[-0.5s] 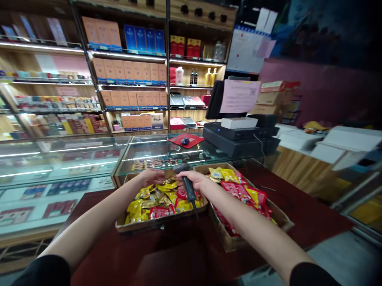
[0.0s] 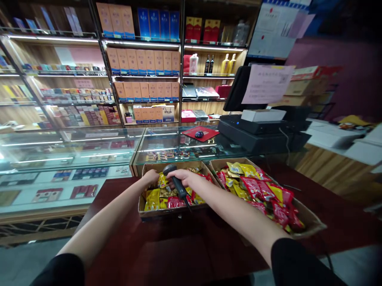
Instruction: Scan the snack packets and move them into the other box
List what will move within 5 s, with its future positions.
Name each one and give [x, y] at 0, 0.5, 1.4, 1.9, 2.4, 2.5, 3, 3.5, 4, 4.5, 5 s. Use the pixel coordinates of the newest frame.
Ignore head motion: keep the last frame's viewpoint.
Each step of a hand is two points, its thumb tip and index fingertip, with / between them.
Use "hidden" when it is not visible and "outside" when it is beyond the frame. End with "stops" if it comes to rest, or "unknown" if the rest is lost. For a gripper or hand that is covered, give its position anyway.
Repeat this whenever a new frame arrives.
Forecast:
gray handheld barcode scanner: [177, 182] [178, 178] [206, 186] [203, 209] [199, 214] [199, 214] [199, 214] [213, 191] [258, 170] [275, 171] [195, 172]
yellow snack packet: [162, 180] [163, 176] [181, 172] [185, 170] [186, 172] [186, 172] [185, 173] [189, 173] [235, 163] [244, 169] [237, 169]
left hand: [160, 176]/[161, 173] [163, 171]/[161, 169] [184, 176]/[183, 174] [188, 174]/[186, 172] [189, 175]/[187, 173] [189, 175]/[187, 173] [189, 175]/[188, 173] [191, 175]/[189, 174] [235, 160]/[231, 159] [243, 162]/[237, 163] [178, 165]/[176, 166]
right hand: [167, 178]/[169, 177] [170, 175]/[170, 174] [198, 184]/[194, 177] [190, 204]/[191, 203] [188, 206]/[190, 209] [188, 205]/[190, 209] [188, 204]/[191, 209] [204, 187]/[204, 182] [249, 164]/[252, 162] [265, 166]/[267, 163] [187, 167]/[188, 167]

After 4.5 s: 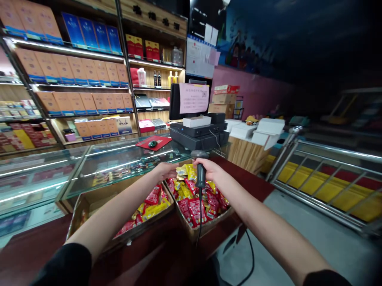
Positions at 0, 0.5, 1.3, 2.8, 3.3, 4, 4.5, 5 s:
gray handheld barcode scanner: [201, 168] [137, 187] hidden [140, 240] [138, 238] [153, 203] [187, 173] [207, 170]
yellow snack packet: hidden hidden [106, 202] [130, 191] [130, 191] [129, 189] [172, 166] [192, 168]
left hand: [180, 165]/[178, 166] [120, 183]/[120, 184] [110, 206]/[112, 200] [133, 192]/[133, 192] [134, 192]/[133, 191] [132, 190]/[132, 190] [172, 169]/[171, 168] [183, 163]/[183, 163]
right hand: [195, 164]/[195, 162] [127, 184]/[128, 183] unknown

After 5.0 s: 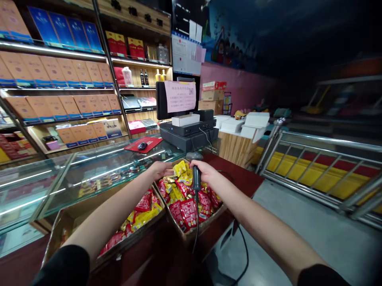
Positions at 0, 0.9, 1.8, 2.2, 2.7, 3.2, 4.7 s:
gray handheld barcode scanner: [196, 170] hidden hidden [139, 199] [121, 242] [113, 254] [146, 198]
yellow snack packet: [181, 169] [167, 174] stops
yellow snack packet: hidden hidden [115, 213] [123, 199] [117, 196] [118, 197] [129, 193]
left hand: [172, 164]/[172, 165] [83, 236]/[88, 228] [110, 200]/[111, 202] [118, 202]/[119, 200] [112, 201]/[115, 198] [113, 201]/[114, 199] [123, 195]/[126, 193]

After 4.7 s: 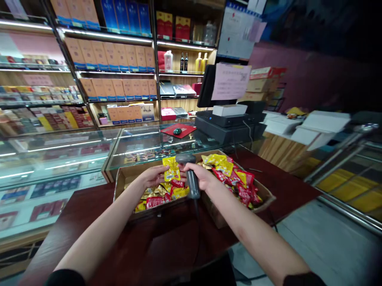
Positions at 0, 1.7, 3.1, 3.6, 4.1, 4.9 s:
gray handheld barcode scanner: [191, 176] [165, 183] [172, 201] [164, 203] [167, 198] [167, 199]
yellow snack packet: [171, 168] [209, 159] stops
gold foil snack packet: hidden [136, 180] [155, 162] [155, 162] [156, 162] [157, 165]
left hand: [170, 168]/[171, 167] [134, 184]/[138, 179] [157, 163]/[152, 161] stops
right hand: [184, 170]/[180, 167] [156, 176]/[156, 178] [158, 192]/[161, 200] [152, 196]/[156, 201] [155, 192]/[159, 199] [154, 192]/[159, 198]

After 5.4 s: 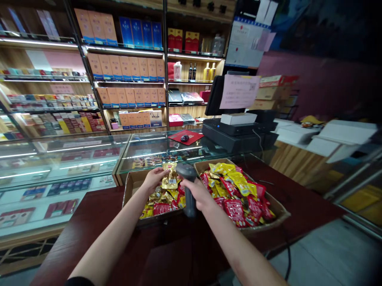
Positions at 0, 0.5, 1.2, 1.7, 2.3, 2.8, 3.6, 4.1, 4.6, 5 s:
gray handheld barcode scanner: [189, 187] [247, 170] [200, 181] [166, 188] [175, 184] [184, 186] [177, 218] [176, 206] [173, 199] [171, 199]
gold foil snack packet: [171, 176] [228, 170] hidden hidden hidden hidden hidden hidden hidden hidden
gold foil snack packet: hidden hidden hidden [151, 193] [160, 187] [169, 187] [164, 180] [164, 176] [163, 173] [162, 172]
left hand: [170, 170]/[167, 171] [226, 165]/[226, 166] [172, 171]/[171, 171] [153, 200]/[151, 193] [160, 180]/[161, 172] [170, 177]/[170, 178] [164, 176]/[163, 176] [164, 172]/[164, 171] [162, 169]/[162, 168] [162, 168]/[163, 167]
right hand: [180, 183]/[179, 179] [238, 163]/[236, 162] [190, 173]/[188, 172] [157, 183]/[155, 182] [167, 179]/[164, 177] [176, 179]/[176, 177] [164, 212]/[169, 215] [164, 201]/[168, 209] [162, 192]/[164, 199] [160, 193]/[163, 200]

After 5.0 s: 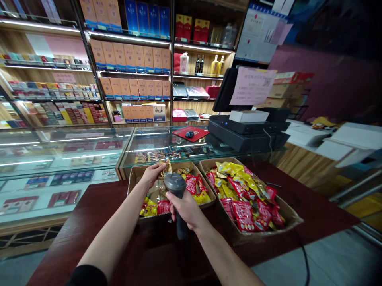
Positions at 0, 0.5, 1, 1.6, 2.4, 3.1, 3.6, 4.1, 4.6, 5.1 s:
gray handheld barcode scanner: [178, 199] [196, 183] [251, 171] [227, 175] [168, 195] [186, 186] [189, 181] [185, 197] [180, 204] [180, 205]
gold foil snack packet: [167, 169] [181, 177] [231, 166] hidden hidden hidden hidden hidden hidden hidden
yellow snack packet: [149, 208] [149, 208] [149, 208] [149, 208] [149, 208] [172, 183] [176, 175] [169, 170] stops
left hand: [167, 165]/[167, 164] [181, 170]/[181, 169] [230, 160]/[228, 159] [201, 166]/[198, 164] [145, 204]/[150, 201] [168, 175]/[166, 175] [172, 173]/[176, 173] [170, 172]/[169, 170] stops
right hand: [166, 193]/[169, 199] [187, 177]/[187, 174] [240, 162]/[243, 163] [216, 166]/[216, 165] [158, 188]/[157, 189] [183, 179]/[179, 178] [184, 173]/[180, 171] [175, 190]/[175, 191] [168, 197]/[172, 204] [168, 199]/[172, 206]

